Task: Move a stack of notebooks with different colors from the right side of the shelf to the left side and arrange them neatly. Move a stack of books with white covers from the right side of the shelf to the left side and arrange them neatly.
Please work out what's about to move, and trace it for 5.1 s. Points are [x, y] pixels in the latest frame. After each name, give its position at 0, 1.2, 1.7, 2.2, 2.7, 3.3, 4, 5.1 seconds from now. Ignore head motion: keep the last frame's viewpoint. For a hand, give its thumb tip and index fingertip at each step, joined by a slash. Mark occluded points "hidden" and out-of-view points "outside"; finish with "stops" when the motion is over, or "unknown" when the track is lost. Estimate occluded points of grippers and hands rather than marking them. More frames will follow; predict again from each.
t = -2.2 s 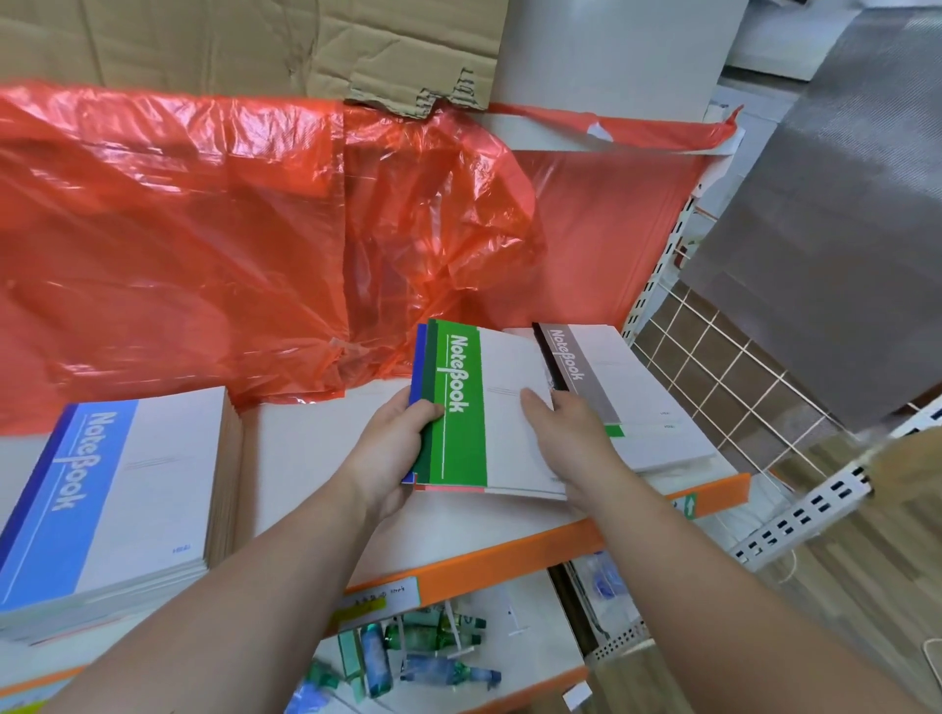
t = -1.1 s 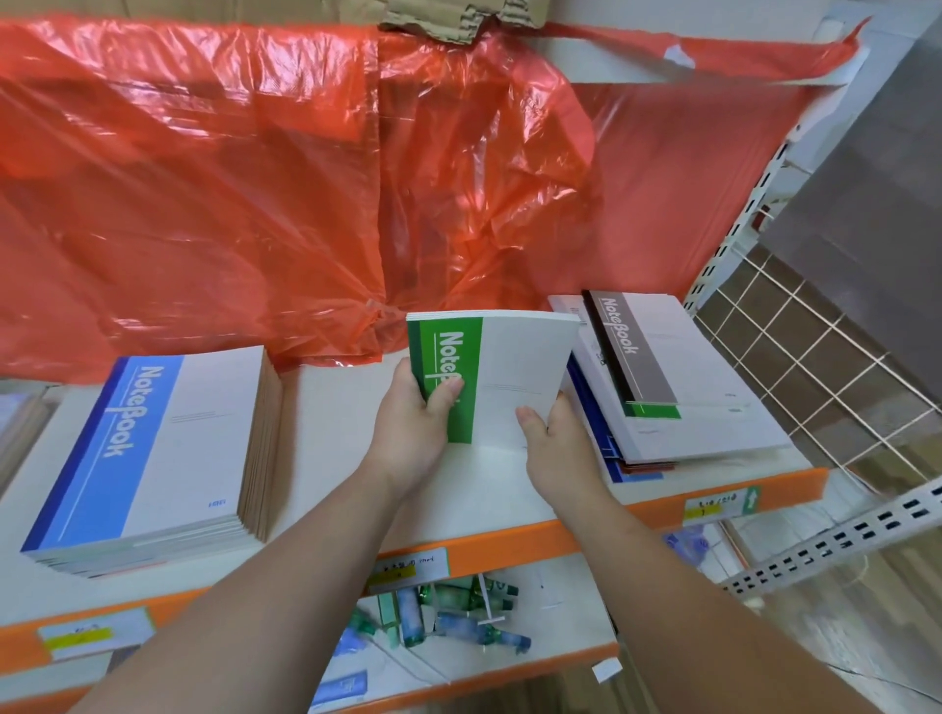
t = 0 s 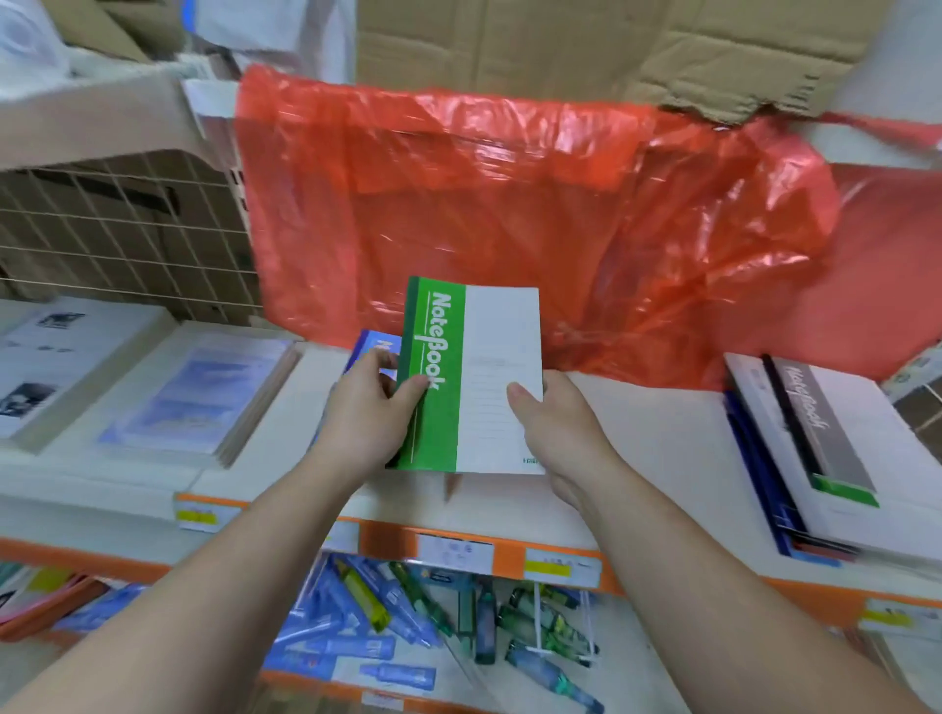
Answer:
bundle of notebooks with green top cover: [471, 378] [410, 398] [409, 400] [377, 395] stops
gray-striped notebook: [854, 427] [854, 427] [854, 427] [854, 427] [854, 427] [827, 425] [706, 398] hidden
gray-striped notebook: hidden hidden hidden hidden hidden hidden [902, 429] [733, 399]
left hand: [424, 371]/[407, 368] [354, 375]/[345, 379] [354, 381]/[344, 393] [466, 369]/[460, 356] [701, 440]/[671, 394] [726, 457]/[697, 408] [701, 419]/[725, 395] [676, 417]/[690, 397]
right hand: [514, 383]/[505, 380] [438, 389]/[449, 398] [436, 393]/[452, 406] [538, 399]/[549, 385] [748, 444]/[770, 413] [803, 453]/[815, 459] [763, 433]/[756, 430] [727, 447]/[721, 457]

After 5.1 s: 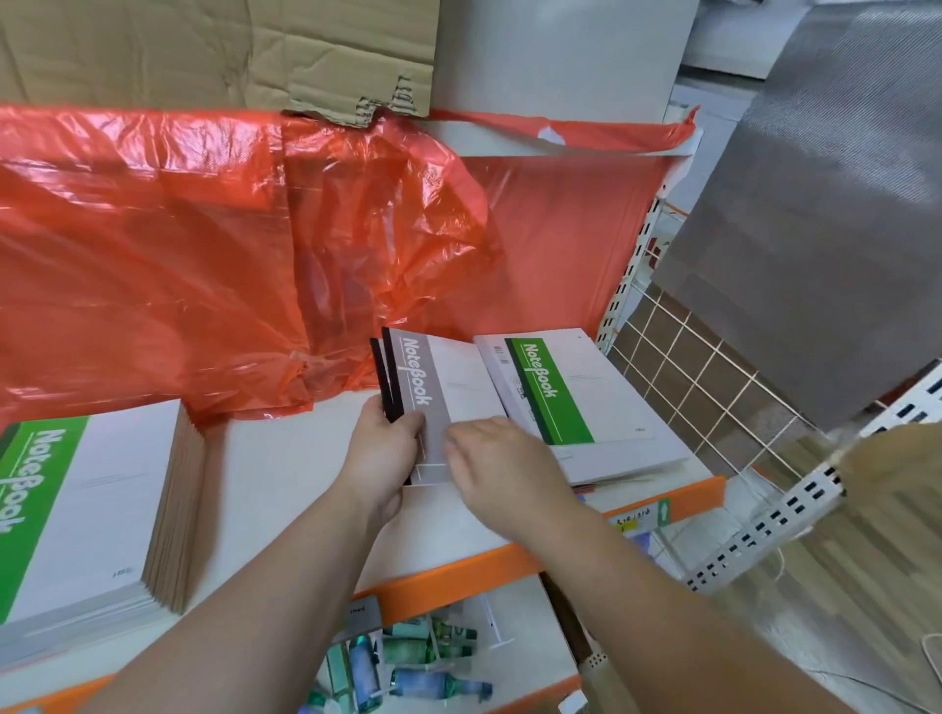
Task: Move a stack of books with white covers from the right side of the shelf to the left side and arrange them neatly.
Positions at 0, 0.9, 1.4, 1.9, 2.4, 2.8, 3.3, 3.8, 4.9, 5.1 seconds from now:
green-striped notebook: [574, 387] [442, 396] [403, 399] [391, 417] [394, 416] [397, 415] [290, 423] [114, 470] [126, 488] [130, 490]
left hand: [419, 422]/[427, 397] [405, 393]/[410, 399] [369, 429]/[365, 395] [348, 412]/[353, 386] [348, 421]/[346, 404] [349, 422]/[346, 408] [226, 411]/[223, 411] outside outside outside
right hand: [453, 442]/[456, 450] [438, 464]/[436, 447] [446, 409]/[440, 406] [417, 400]/[422, 392] [424, 420]/[424, 405] [425, 420]/[424, 406] [321, 401]/[326, 392] [169, 447]/[161, 456] [141, 469]/[159, 474] [144, 471]/[163, 480]

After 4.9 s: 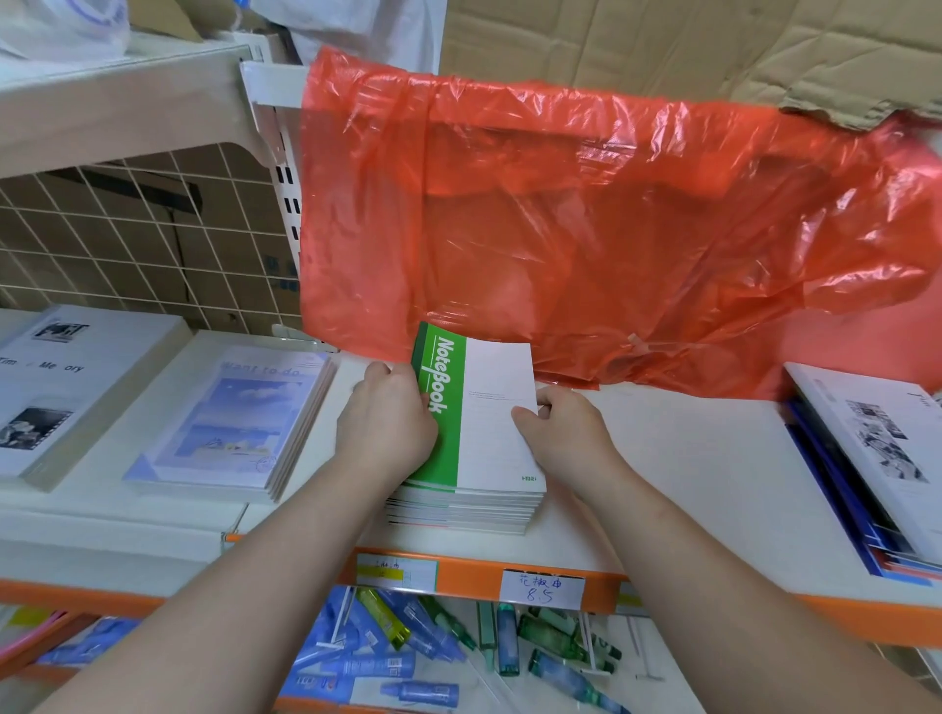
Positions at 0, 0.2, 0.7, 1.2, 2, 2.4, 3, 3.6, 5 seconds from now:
green-striped notebook: [474, 412] [472, 414] [470, 414] [474, 393] stops
white books with photo cover: [890, 449] [890, 449] [890, 449] [890, 449] [890, 449] [892, 464] [914, 490] [888, 475] [181, 482]
left hand: [413, 395]/[406, 391] [412, 395]/[404, 398] [413, 395]/[402, 400] [619, 409]/[595, 362] [934, 502]/[881, 455] [899, 482]/[852, 464] [926, 483]/[879, 485] [872, 467]/[851, 449] [18, 547]/[1, 521]
right hand: [520, 402]/[522, 410] [520, 404]/[522, 416] [518, 407]/[526, 428] [648, 424]/[656, 384] outside outside outside outside [253, 452]/[249, 452]

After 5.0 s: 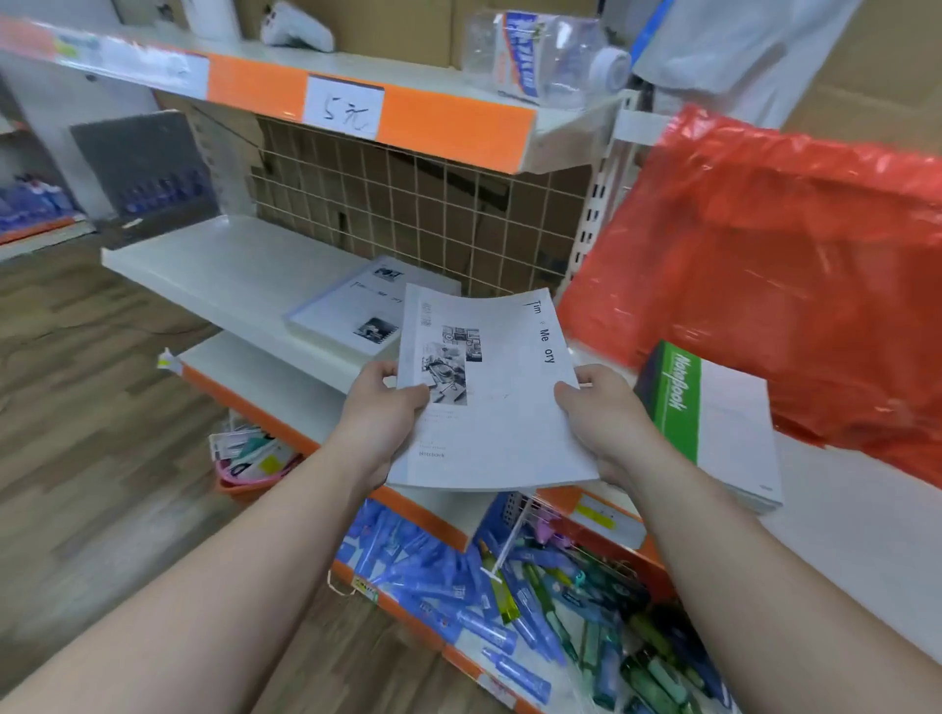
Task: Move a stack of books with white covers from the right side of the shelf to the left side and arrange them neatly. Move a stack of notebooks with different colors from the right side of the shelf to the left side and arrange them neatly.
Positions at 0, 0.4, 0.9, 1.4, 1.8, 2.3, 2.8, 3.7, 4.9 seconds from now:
white books with photo cover: [486, 390] [426, 340] [356, 292] [348, 279] [356, 282] [356, 288] [350, 285] stops
left hand: [424, 390]/[415, 372] [372, 344]/[362, 333] [320, 292]/[317, 284] [332, 279]/[335, 270] [344, 280]/[346, 277] [345, 288]/[341, 286] [343, 287]/[335, 292] [341, 288]/[332, 293] [576, 376]/[572, 342]
right hand: [557, 382]/[551, 382] [493, 337]/[487, 344] [423, 306]/[416, 304] [408, 308]/[403, 304] [411, 309]/[411, 310] [406, 315]/[412, 327] [401, 313]/[400, 327] [399, 312]/[407, 331] [596, 391]/[639, 366]

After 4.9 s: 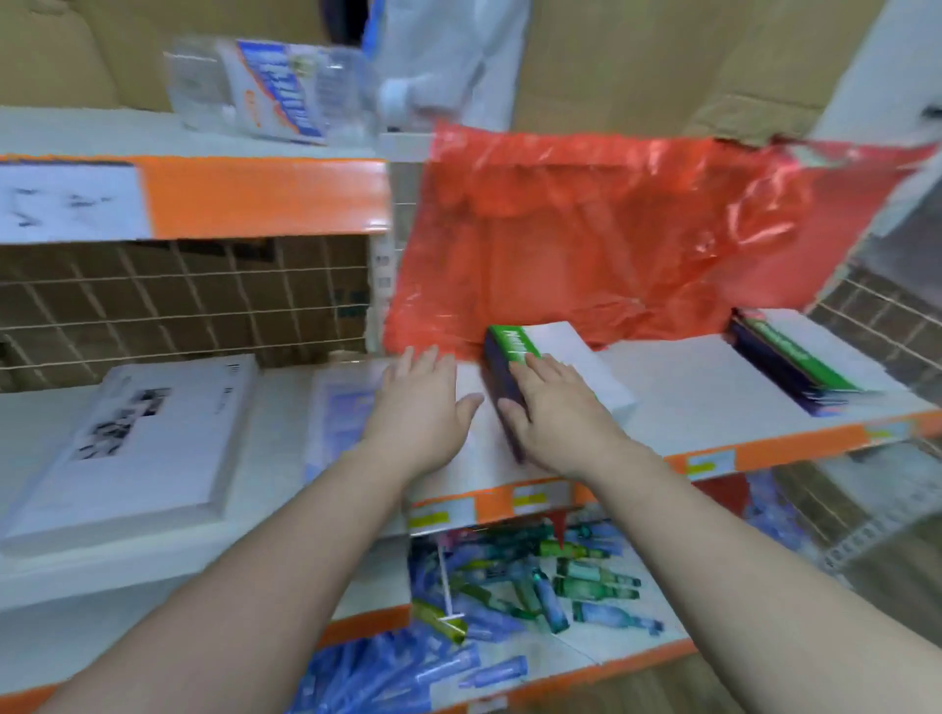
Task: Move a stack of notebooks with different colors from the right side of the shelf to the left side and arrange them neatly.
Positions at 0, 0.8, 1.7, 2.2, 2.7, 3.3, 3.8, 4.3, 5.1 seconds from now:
green-striped notebook: [810, 350] [810, 350] [810, 350] [808, 343] [734, 357] [731, 363] [713, 404] [726, 414] [733, 416]
pink-striped notebook: hidden hidden outside outside outside outside [913, 275] [874, 298] [893, 327]
gray-striped notebook: hidden hidden hidden hidden hidden hidden [874, 324] [846, 324] [796, 330]
left hand: [478, 395]/[448, 365] [791, 382]/[755, 356] [785, 364]/[748, 341] [767, 356]/[737, 351] [748, 347]/[766, 328] [732, 344]/[734, 332] [741, 335]/[736, 332] [720, 345]/[716, 333] [726, 342]/[723, 331]
right hand: [501, 398]/[514, 358] [811, 395]/[814, 371] [803, 370]/[798, 353] [821, 358]/[811, 351] [804, 351]/[791, 351] [801, 366]/[808, 358] [778, 357]/[773, 364] [804, 366]/[808, 359] [797, 358]/[798, 349]

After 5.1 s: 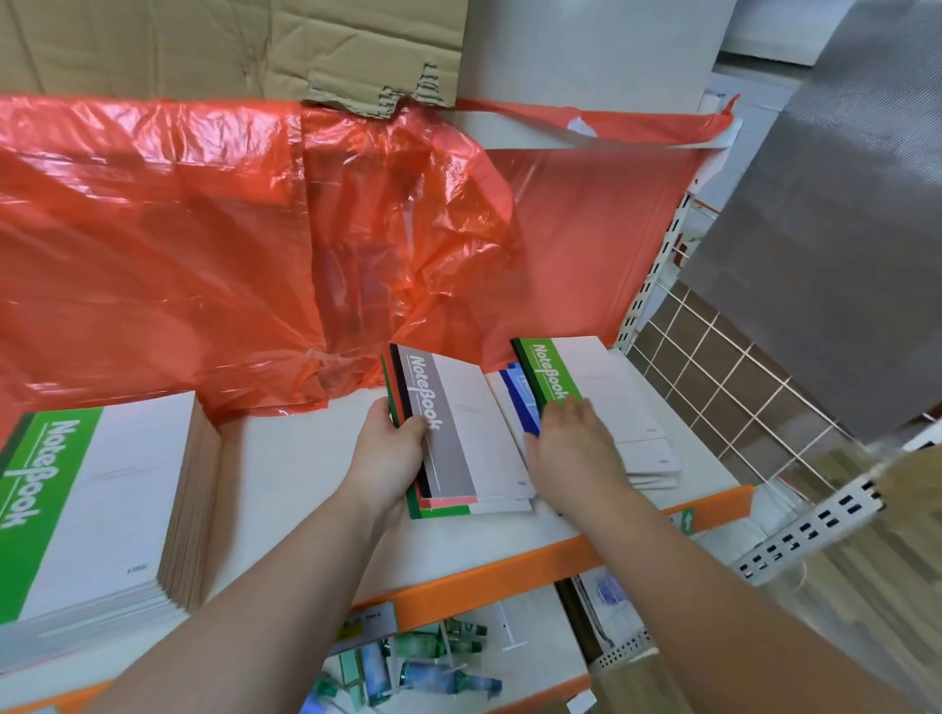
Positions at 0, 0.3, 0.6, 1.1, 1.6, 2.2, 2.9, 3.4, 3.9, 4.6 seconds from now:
green-striped notebook: [456, 511] [450, 513] [454, 513] [453, 519] [403, 531] hidden hidden hidden hidden hidden
pink-striped notebook: [449, 501] [444, 506] [446, 509] [440, 522] [371, 394] hidden hidden hidden hidden hidden
light green-striped notebook: [586, 383] [584, 390] [581, 388] [578, 388] [447, 426] [429, 403] [433, 426] [406, 419] [129, 487] [67, 491]
left hand: [419, 418]/[423, 399] [413, 419]/[416, 400] [417, 419]/[418, 398] [417, 422]/[420, 403] [409, 436]/[411, 418] [394, 426]/[386, 398] [392, 448]/[387, 433] [361, 442]/[354, 430] [82, 483]/[78, 479] [22, 472]/outside
right hand: [534, 432]/[553, 411] [552, 439]/[564, 437] [576, 447]/[569, 427] [571, 438]/[563, 432] [419, 497]/[427, 495] [468, 411]/[467, 385] [460, 442]/[461, 426] [439, 430]/[438, 417] [209, 450]/[215, 436] [141, 458]/[157, 466]

